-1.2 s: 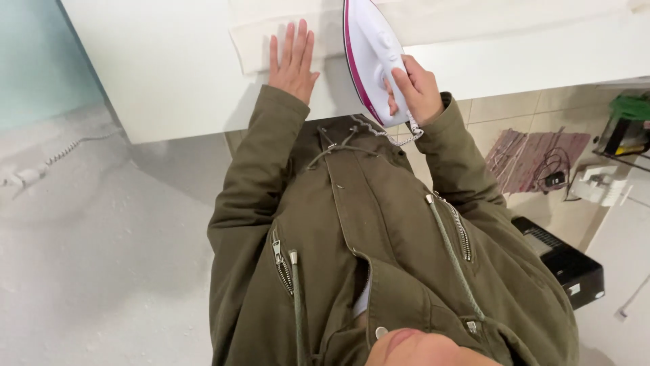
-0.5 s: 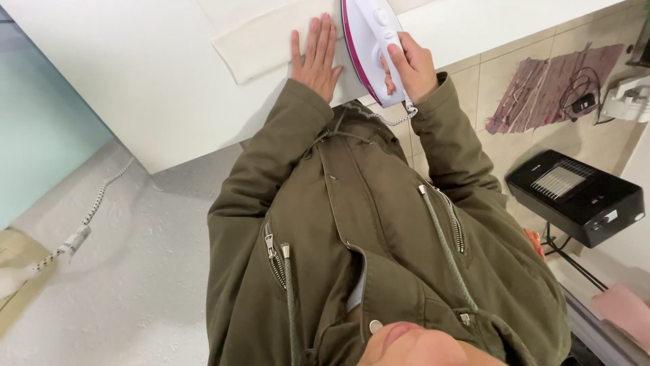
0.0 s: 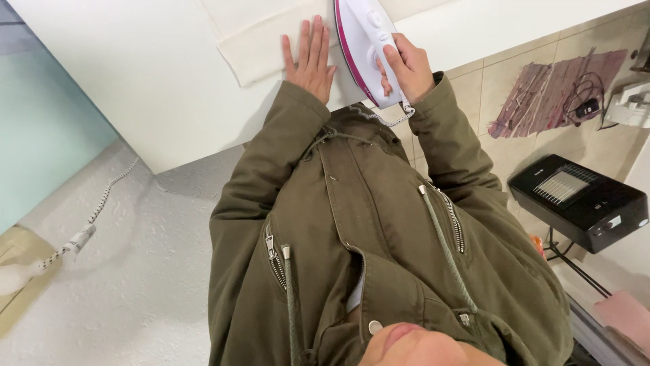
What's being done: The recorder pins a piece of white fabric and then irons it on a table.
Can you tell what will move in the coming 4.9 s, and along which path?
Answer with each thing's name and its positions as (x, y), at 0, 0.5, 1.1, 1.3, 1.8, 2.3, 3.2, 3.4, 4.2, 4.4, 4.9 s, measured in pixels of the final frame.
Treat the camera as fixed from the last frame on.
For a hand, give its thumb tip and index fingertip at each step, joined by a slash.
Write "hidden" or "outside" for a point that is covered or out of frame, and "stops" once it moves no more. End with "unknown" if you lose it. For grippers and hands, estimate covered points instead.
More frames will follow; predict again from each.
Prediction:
white and magenta iron: (368, 43) (388, 35) (339, 42) (338, 42) (355, 39) (317, 45) (354, 40) (371, 34) (342, 36) (359, 29) (349, 32)
left hand: (338, 66)/(325, 27) (339, 66)/(322, 26) (287, 57)/(268, 26) (296, 57)/(274, 25) (295, 58)/(270, 23) (282, 50)/(273, 18) (283, 51)/(272, 19) (283, 50)/(272, 18) (284, 50)/(273, 18) (283, 50)/(272, 18) (280, 49)/(267, 17)
right hand: (387, 46)/(376, 47) (408, 33)/(397, 32) (356, 49)/(348, 46) (353, 48)/(345, 46) (370, 38)/(361, 40) (331, 52)/(325, 53) (371, 39)/(362, 40) (387, 30)/(376, 30) (356, 37)/(348, 32) (374, 26)/(366, 28) (366, 33)/(358, 33)

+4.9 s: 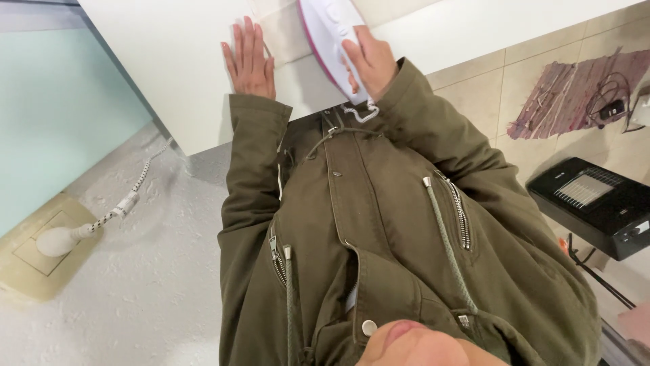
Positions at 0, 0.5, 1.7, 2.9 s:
white and magenta iron: (334, 40) (304, 50) (315, 48) (363, 33)
right hand: (350, 41)/(345, 40) (313, 59)/(313, 58) (329, 52)/(326, 55) (383, 23)/(375, 34)

